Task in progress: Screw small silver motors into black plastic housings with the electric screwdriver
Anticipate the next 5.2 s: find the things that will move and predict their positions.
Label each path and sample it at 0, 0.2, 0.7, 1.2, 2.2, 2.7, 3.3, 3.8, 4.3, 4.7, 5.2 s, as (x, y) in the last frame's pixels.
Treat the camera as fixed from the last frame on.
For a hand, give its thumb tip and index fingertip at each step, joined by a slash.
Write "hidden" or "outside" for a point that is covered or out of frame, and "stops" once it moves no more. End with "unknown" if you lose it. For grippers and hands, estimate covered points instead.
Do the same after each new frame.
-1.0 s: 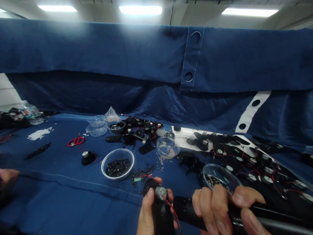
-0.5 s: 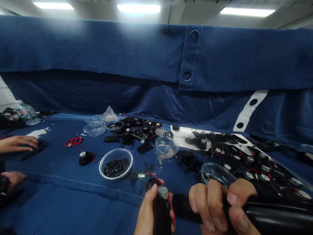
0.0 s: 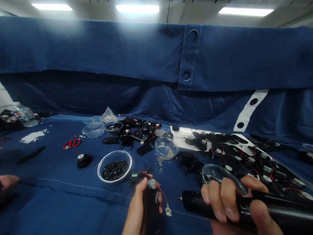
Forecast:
black electric screwdriver: hidden (195, 192) (176, 185) hidden hidden hidden (180, 205) (194, 201) (190, 193) stops
black plastic housing: (152, 209) (140, 196) (144, 161) (156, 169) (113, 193) (134, 196) (153, 198) (137, 189) (107, 208) (111, 212) (169, 160)
silver motor with black base and red wires: (151, 185) (143, 169) (143, 143) (155, 155) (108, 174) (132, 176) (154, 178) (138, 169) (110, 197) (112, 196) (162, 149)
left hand: (149, 176)/(153, 177) (139, 162)/(149, 162) (139, 139)/(149, 135) (152, 151)/(152, 146) (101, 170)/(112, 157) unknown

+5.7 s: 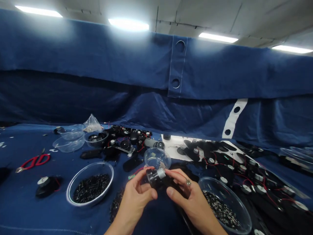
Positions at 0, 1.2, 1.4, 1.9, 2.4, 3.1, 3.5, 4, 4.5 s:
black plastic housing: (165, 183) (166, 185) (169, 186) (173, 190) (176, 191) (176, 189) (176, 188) (192, 173) (178, 179)
silver motor with black base and red wires: (157, 175) (163, 176) (164, 176) (164, 181) (164, 186) (165, 184) (165, 183) (147, 180) (150, 217)
left hand: (161, 190)/(156, 169) (162, 190)/(156, 170) (163, 192)/(157, 170) (162, 200)/(157, 168) (164, 202)/(159, 170) (159, 189)/(157, 166) (159, 187)/(157, 166) (146, 172)/(156, 175) (154, 178)/(155, 178)
right hand: (168, 187)/(163, 172) (170, 186)/(166, 173) (168, 187)/(166, 173) (165, 197)/(165, 169) (166, 203)/(166, 172) (165, 202)/(166, 169) (164, 200)/(166, 170) (185, 171)/(187, 164) (176, 170)/(177, 166)

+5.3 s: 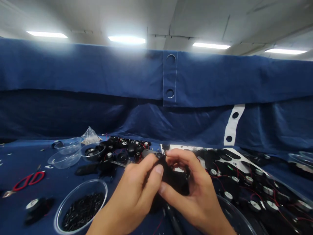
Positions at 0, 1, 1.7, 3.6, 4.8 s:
black plastic housing: (169, 181) (164, 165) (167, 165) (167, 173) (168, 170)
left hand: (161, 167)/(160, 183) (158, 160)/(161, 165) (156, 165)/(160, 146) (160, 165)/(161, 148) (159, 163)/(161, 145)
right hand: (161, 181)/(166, 156) (165, 160)/(178, 146) (176, 165)/(173, 149) (171, 169)/(175, 150) (177, 165)/(175, 149)

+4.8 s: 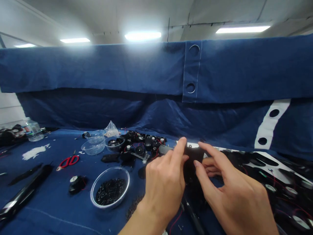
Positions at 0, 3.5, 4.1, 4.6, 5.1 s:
black plastic housing: (193, 164) (183, 157) (188, 161) (182, 206) (181, 208)
left hand: (182, 157)/(185, 139) (178, 151)/(178, 137) (181, 154)/(181, 139) (179, 197)/(168, 174) (180, 200)/(177, 208)
right hand: (204, 160)/(201, 144) (233, 158)/(224, 190) (192, 154)/(195, 137) (183, 204)/(180, 191) (180, 208)/(175, 195)

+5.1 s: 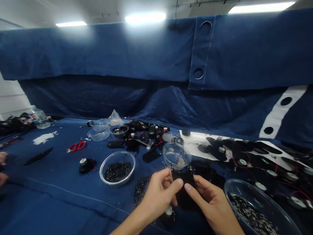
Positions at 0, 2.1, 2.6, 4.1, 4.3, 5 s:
black plastic housing: (185, 186) (186, 190) (186, 186) (184, 189) (199, 185) (197, 183)
silver motor with black base and red wires: (168, 213) (168, 213) (168, 213) (168, 213) (168, 213) (162, 169)
right hand: (185, 185)/(179, 175) (186, 187)/(183, 180) (185, 186)/(180, 179) (185, 187)/(181, 179) (195, 179)/(188, 171) (196, 180)/(194, 169)

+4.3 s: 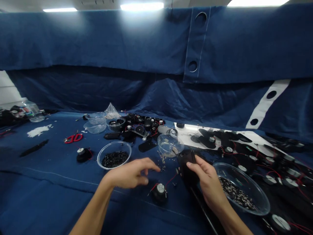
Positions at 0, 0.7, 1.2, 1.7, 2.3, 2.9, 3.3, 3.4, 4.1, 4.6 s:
black plastic housing: (188, 166) (187, 165) (189, 168) (190, 165) (194, 163) (189, 166) (194, 162) (197, 162) (198, 177) (186, 192)
silver motor with black base and red wires: (160, 191) (156, 155) (161, 151) (161, 156) (192, 201) (191, 200) (182, 183) (171, 168) (167, 160) (167, 159)
left hand: (152, 179)/(164, 168) (166, 159)/(161, 147) (166, 159)/(161, 142) (171, 169)/(164, 150) (202, 222)/(196, 186) (201, 223)/(197, 184) (194, 204)/(187, 171) (186, 184)/(177, 159) (177, 172)/(172, 151) (178, 174)/(171, 150)
right hand: (185, 161)/(179, 155) (186, 162)/(185, 154) (178, 172)/(183, 149) (179, 166)/(191, 153) (183, 164)/(199, 151) (186, 167)/(191, 152) (184, 162)/(200, 147) (187, 162)/(204, 148) (191, 185)/(190, 159) (178, 208)/(178, 185)

